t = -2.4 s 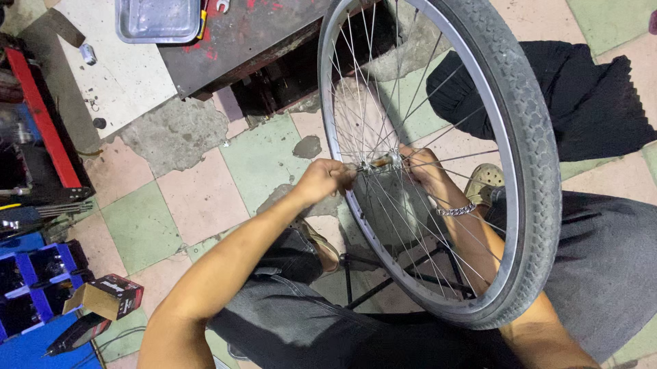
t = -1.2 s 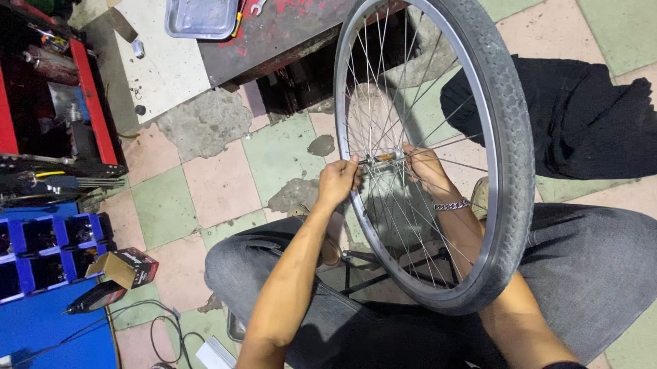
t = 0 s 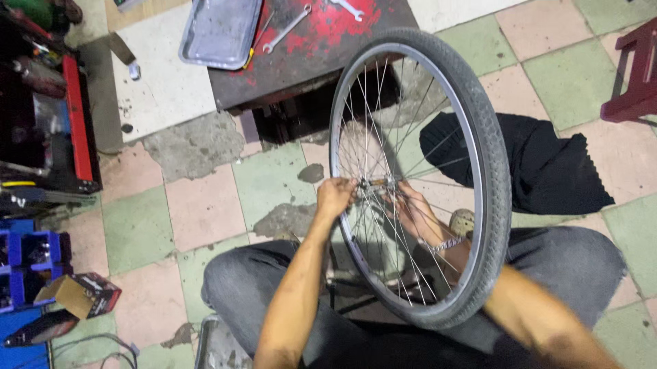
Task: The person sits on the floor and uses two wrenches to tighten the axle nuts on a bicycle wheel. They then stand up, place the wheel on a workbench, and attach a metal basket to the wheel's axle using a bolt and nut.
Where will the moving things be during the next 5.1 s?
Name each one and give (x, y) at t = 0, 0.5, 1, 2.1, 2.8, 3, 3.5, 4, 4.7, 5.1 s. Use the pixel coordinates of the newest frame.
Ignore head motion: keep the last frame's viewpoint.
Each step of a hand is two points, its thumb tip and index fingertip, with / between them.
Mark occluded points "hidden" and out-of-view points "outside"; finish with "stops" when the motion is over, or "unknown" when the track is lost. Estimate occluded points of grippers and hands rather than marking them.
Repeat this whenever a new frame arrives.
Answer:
left hand: (354, 185)/(351, 185) (356, 185)/(352, 195) (351, 173)/(345, 173) (351, 173)/(350, 173) (359, 179)/(353, 184) (359, 187)/(355, 181) (360, 181)/(356, 195) (360, 178)/(351, 192) (358, 192)/(355, 185) (361, 186)/(357, 190)
right hand: (399, 183)/(394, 183) (397, 197)/(393, 183) stops

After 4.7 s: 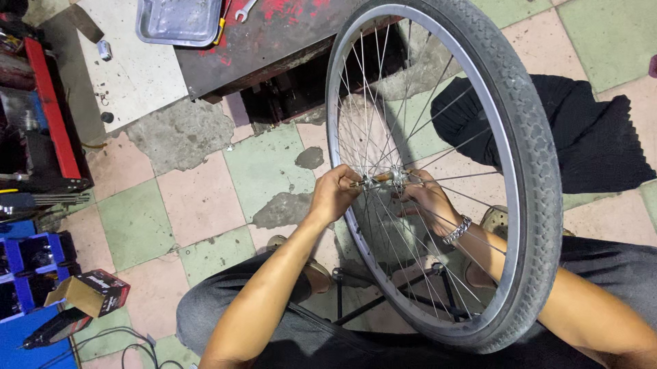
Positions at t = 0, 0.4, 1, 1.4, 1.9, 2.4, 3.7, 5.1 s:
left hand: (358, 194)/(354, 185) (361, 186)/(356, 190) (365, 181)/(356, 195) (355, 173)/(352, 188) (355, 173)/(349, 185) (356, 177)/(353, 186) (357, 177)/(363, 174) (356, 178)/(359, 174)

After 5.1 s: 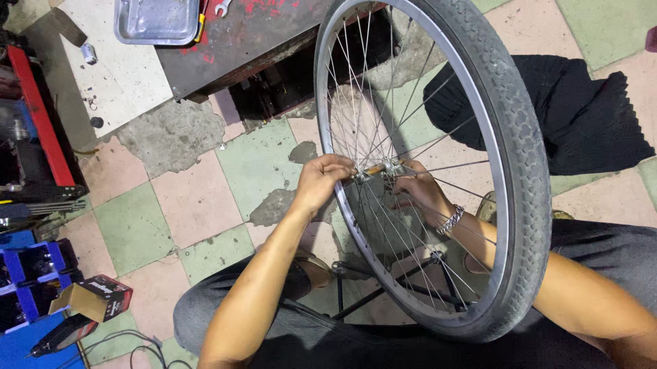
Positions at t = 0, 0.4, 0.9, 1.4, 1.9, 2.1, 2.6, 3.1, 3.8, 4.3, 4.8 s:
left hand: (347, 171)/(350, 167) (345, 174)/(354, 166) (349, 169)/(352, 162) (344, 165)/(344, 158) (350, 169)/(342, 180) (352, 173)/(349, 176) (353, 182)/(353, 175) (358, 176)/(351, 182) (347, 181)/(337, 191) (346, 168)/(339, 195) (350, 182)/(341, 181)
right hand: (395, 188)/(395, 163) (395, 188)/(395, 162) (396, 187)/(395, 164) (397, 188)/(395, 164) (397, 187)/(397, 162) (395, 187)/(395, 163) (396, 188)/(394, 164) (400, 178)/(398, 165) (403, 160)/(394, 166) (397, 155)/(401, 162) (398, 158)/(404, 168)

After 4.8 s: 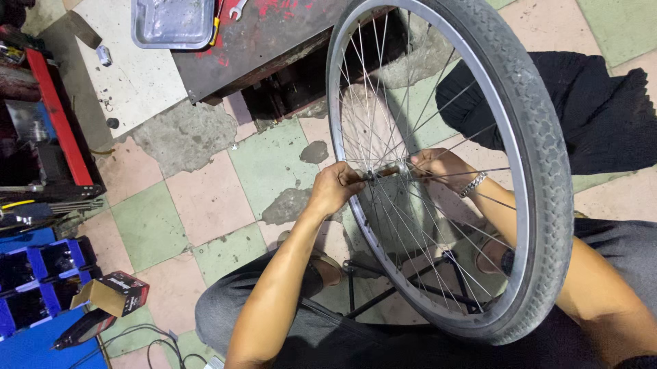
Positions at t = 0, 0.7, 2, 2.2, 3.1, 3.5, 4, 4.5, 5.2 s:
spoked bicycle wheel: (443, 164) (443, 163) (440, 154) (446, 166) (394, 148) (390, 178) (392, 154) stops
long combination wrench with ring end: (240, 7) (240, 7) (240, 7) (240, 7) (240, 7) (240, 7) (240, 7) outside (385, 220)
short double open-ended wrench: hidden hidden outside outside outside outside outside outside (397, 146)
left hand: (364, 184)/(355, 182) (362, 173)/(357, 190) (363, 178)/(359, 183) (369, 178)/(365, 178) (363, 148)/(352, 149) (383, 155)/(370, 155) (269, 10)/outside (260, 1)/outside (395, 204)/(394, 182)
right hand: (411, 159)/(417, 168) (408, 156)/(410, 172) (638, 210)/(529, 199) (595, 261)/(577, 211) (579, 173)/(630, 125) (529, 196)/(584, 150) outside outside (417, 168)/(399, 172)

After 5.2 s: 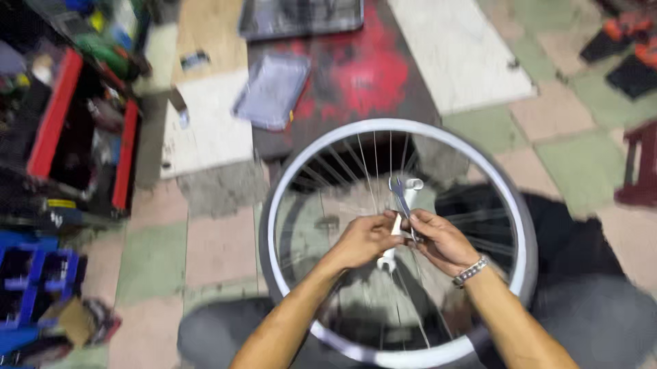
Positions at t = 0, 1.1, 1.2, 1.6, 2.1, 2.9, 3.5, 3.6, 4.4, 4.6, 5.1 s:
long combination wrench with ring end: (398, 223) (439, 262) (438, 261) (418, 247) (434, 207) (413, 196) (411, 195) (413, 197) (397, 239) (391, 239) (423, 238)
short double open-ended wrench: (404, 205) (371, 224) (372, 221) stops
left hand: (399, 240)/(399, 229) (367, 225)/(369, 235) (369, 223)/(371, 234) (374, 223)/(376, 233) stops
right hand: (417, 220)/(404, 222) (427, 254)/(422, 246) (428, 253)/(422, 246) (429, 251)/(420, 232) (423, 209)/(435, 215) (405, 199)/(420, 199) (406, 197)/(421, 192) (408, 200)/(424, 199) (396, 234)/(390, 247) (390, 239)/(381, 248) (418, 245)/(412, 253)

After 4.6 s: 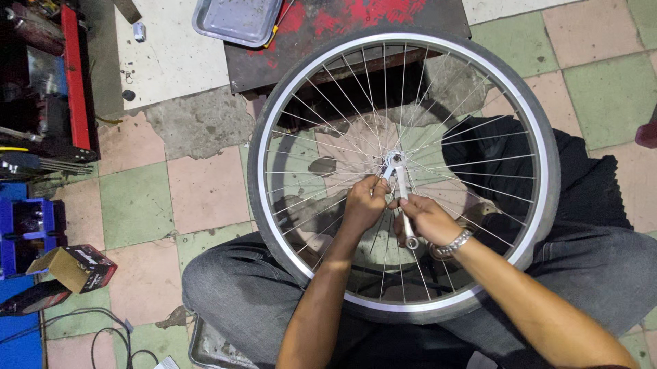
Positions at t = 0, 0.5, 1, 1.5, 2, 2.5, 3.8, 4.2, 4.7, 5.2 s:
long combination wrench with ring end: (404, 201) (443, 202) (455, 199) (458, 197) (457, 197) (455, 195) (457, 195) (456, 194) (457, 195) (451, 183)
short double open-ended wrench: (384, 177) (385, 176) (438, 216) (439, 213) (439, 212) (436, 212) (436, 212) (438, 211) (439, 204) (424, 201)
left hand: (383, 182)/(385, 188) (383, 181)/(388, 190) (401, 169)/(388, 161) (408, 159)/(403, 155) (406, 159)/(400, 157) (405, 163)/(396, 154) (411, 155)/(397, 151) (406, 161)/(397, 155) (439, 215)/(432, 214) (429, 209)/(427, 209)
right hand: (403, 201)/(391, 210) (436, 209)/(427, 217) (438, 191)/(430, 201) (445, 191)/(433, 202) (444, 191)/(432, 203) (443, 190)/(431, 202) (445, 189)/(435, 203) (446, 190)/(431, 203) (447, 191)/(438, 204) (433, 182)/(426, 186)

